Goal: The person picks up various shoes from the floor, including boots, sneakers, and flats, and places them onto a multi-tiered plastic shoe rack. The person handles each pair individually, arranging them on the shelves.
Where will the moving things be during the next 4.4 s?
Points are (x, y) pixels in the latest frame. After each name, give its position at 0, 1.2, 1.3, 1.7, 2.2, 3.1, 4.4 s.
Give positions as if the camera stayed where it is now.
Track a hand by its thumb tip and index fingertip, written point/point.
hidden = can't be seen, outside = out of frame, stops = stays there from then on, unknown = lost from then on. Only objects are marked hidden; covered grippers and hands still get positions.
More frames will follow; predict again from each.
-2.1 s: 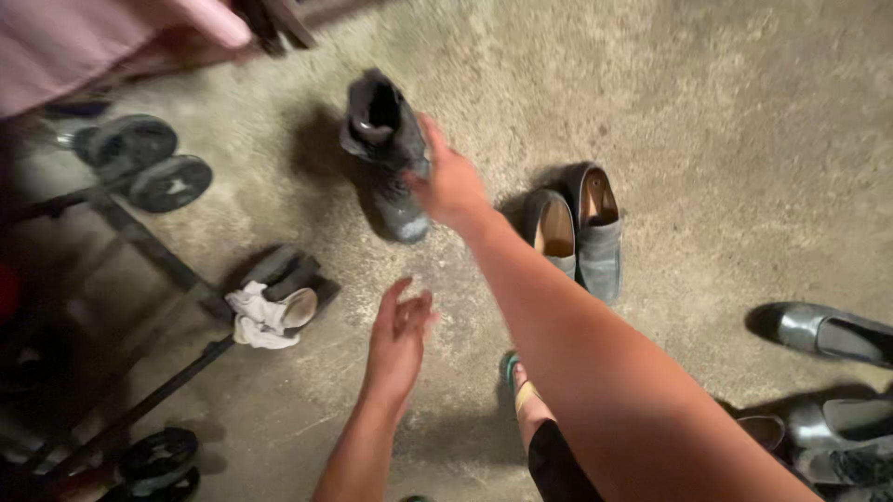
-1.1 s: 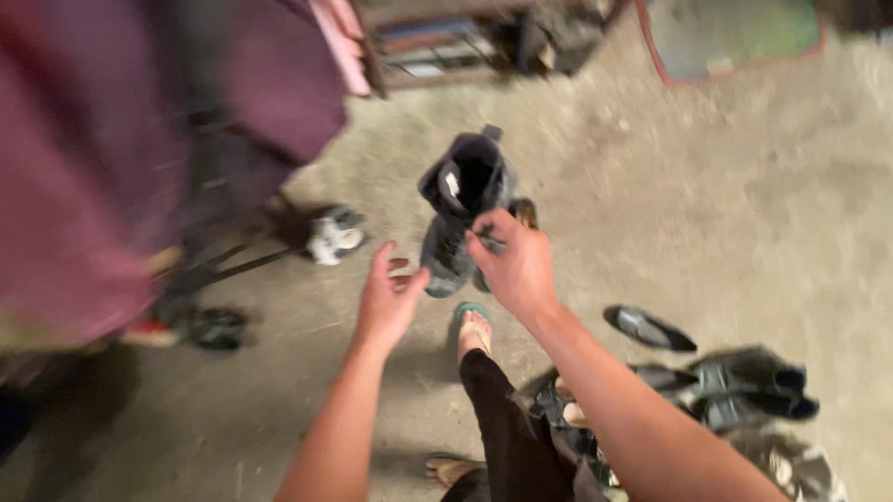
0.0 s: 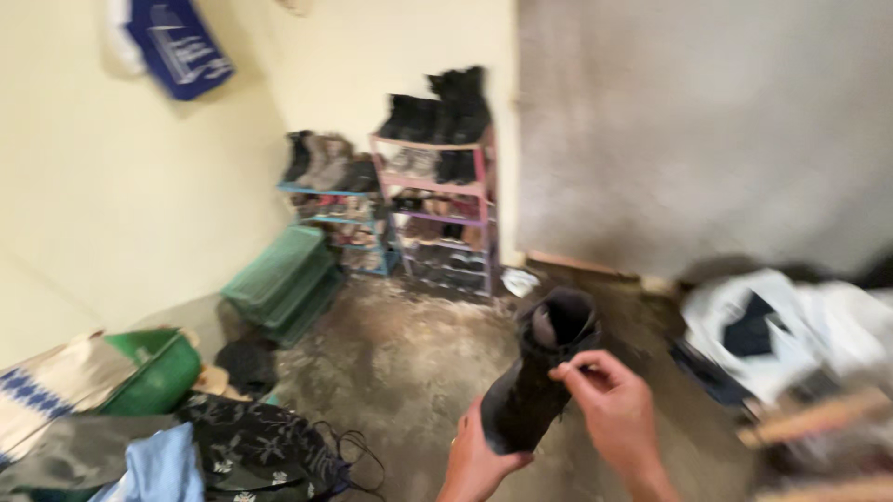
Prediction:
black lace-up boot: (541, 371) (278, 171) (275, 166) (258, 149) (236, 134) (260, 129) (235, 121)
left hand: (528, 459)/(478, 391) (300, 210)/(264, 202) (294, 203)/(260, 196) (276, 180)/(247, 177) (249, 162)/(225, 155) (261, 155)/(247, 143) (246, 140)/(240, 139)
right hand: (567, 369)/(566, 372) (303, 163)/(300, 150) (305, 162)/(303, 152) (292, 147)/(296, 144) (278, 146)/(286, 145) (273, 128)/(287, 116) (292, 132)/(306, 130)

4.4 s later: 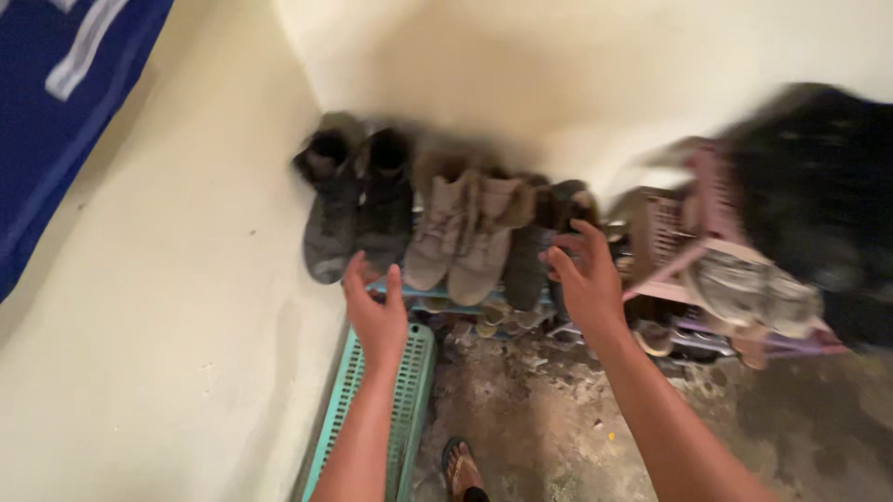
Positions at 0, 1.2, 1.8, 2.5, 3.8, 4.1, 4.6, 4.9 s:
left hand: (394, 269)/(360, 253) outside unknown

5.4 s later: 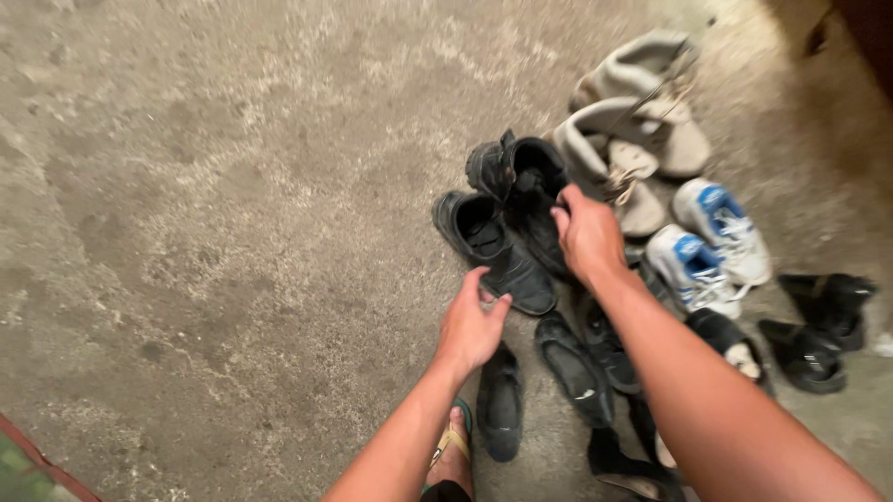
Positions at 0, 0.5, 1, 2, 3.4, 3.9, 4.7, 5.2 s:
black ankle boot: (533, 195) (630, 325) outside outside outside outside outside outside
left hand: (508, 299)/(484, 270) (505, 359)/(472, 289) outside unknown
right hand: (553, 210)/(562, 200) (796, 499)/(823, 456) unknown

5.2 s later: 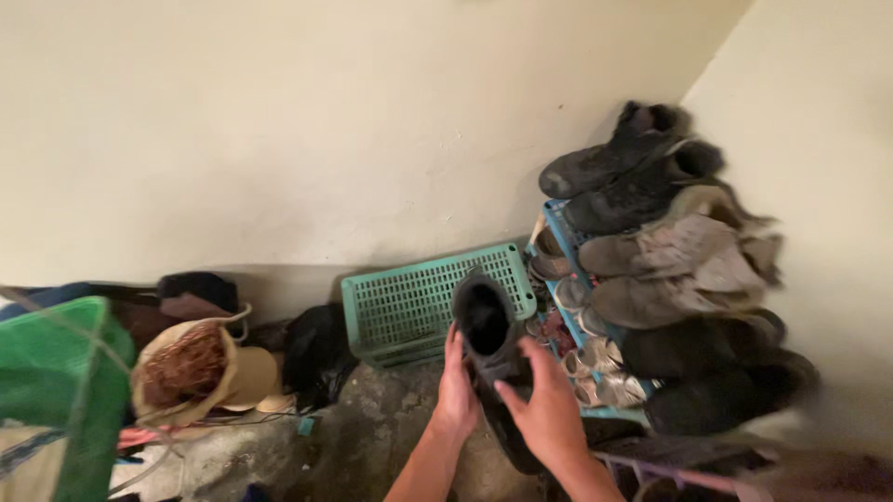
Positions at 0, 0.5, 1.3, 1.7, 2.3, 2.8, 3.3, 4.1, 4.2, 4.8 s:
black ankle boot: (495, 363) (491, 320) (484, 280) (488, 281) (511, 246) stops
left hand: (458, 337)/(462, 321) (456, 272)/(460, 266) (464, 258)/(457, 255) (477, 261)/(460, 241) (458, 302)/(441, 287) (389, 419)/(364, 407) outside unknown
right hand: (498, 384)/(525, 338) (478, 290)/(494, 258) (477, 252)/(478, 226) (483, 259)/(483, 229) (489, 269)/(492, 255) (392, 327)/(384, 323) outside unknown

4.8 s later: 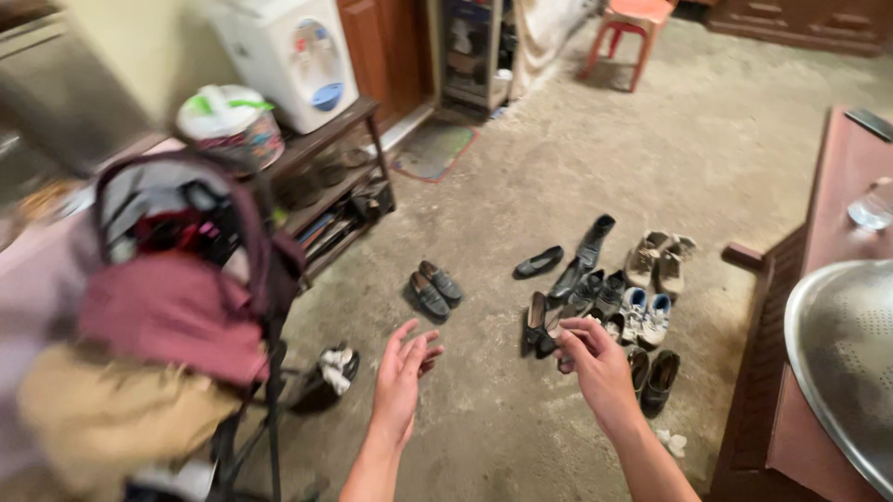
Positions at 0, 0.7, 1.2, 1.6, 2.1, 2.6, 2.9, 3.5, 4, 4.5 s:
black ankle boot: (594, 241) (594, 241) (594, 241) (594, 241) (594, 241) (584, 222) (587, 180) (593, 104) (601, 107) (616, 181)
left hand: (419, 342)/(418, 322) (504, 151)/(501, 149) (539, 99)/(541, 103) (559, 139)/(559, 141) (560, 200)/(556, 205) (562, 199)/(557, 204) (566, 169)/(557, 174) (577, 94)/(592, 101) (582, 102)/(605, 106) (593, 148)/(625, 156)
right hand: (565, 334)/(559, 328) (586, 176)/(586, 176) (608, 143)/(611, 145) (599, 176)/(603, 179) (591, 222)/(605, 217) (590, 216)/(593, 215) (593, 175)/(598, 173) (587, 84)/(591, 84) (583, 70)/(593, 68) (574, 133)/(593, 140)

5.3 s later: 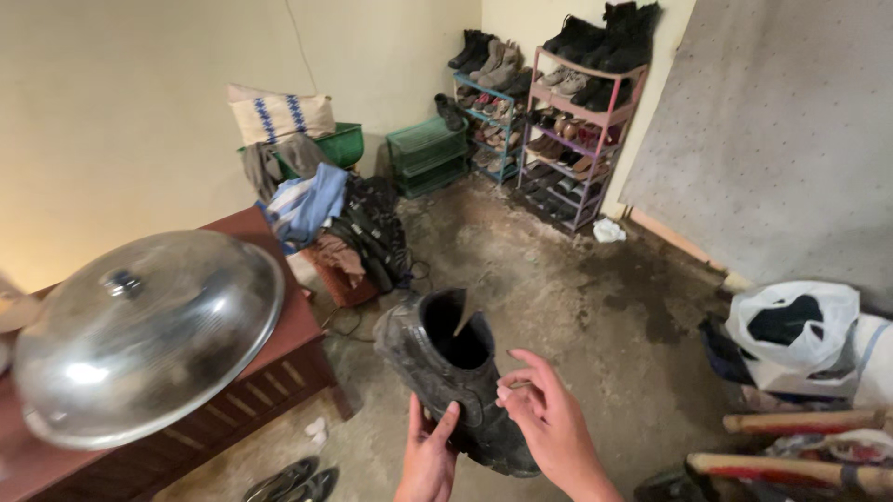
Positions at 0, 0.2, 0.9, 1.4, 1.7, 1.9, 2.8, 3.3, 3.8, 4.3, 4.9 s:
black ankle boot: (453, 379) (487, 341) (504, 217) (502, 149) (507, 120) (505, 107) (452, 109) (425, 117) (409, 102) (413, 95) (413, 95)
left hand: (451, 408)/(430, 378) (484, 348)/(462, 322) (489, 198)/(483, 188) (497, 140)/(486, 140) (504, 109)/(491, 110) (501, 98)/(490, 98) (448, 114)/(435, 121) (421, 127)/(419, 135) (407, 115)/(404, 122) (409, 113)/(407, 119) (419, 115)/(410, 123)
right hand: (504, 392)/(512, 353) (526, 325)/(533, 294) (518, 170)/(532, 144) (518, 100)/(519, 87) (521, 79)/(523, 72) (518, 67)/(520, 61) (463, 97)/(465, 97) (428, 104)/(428, 102) (407, 99)/(408, 97) (421, 103)/(421, 100) (416, 78)/(413, 80)

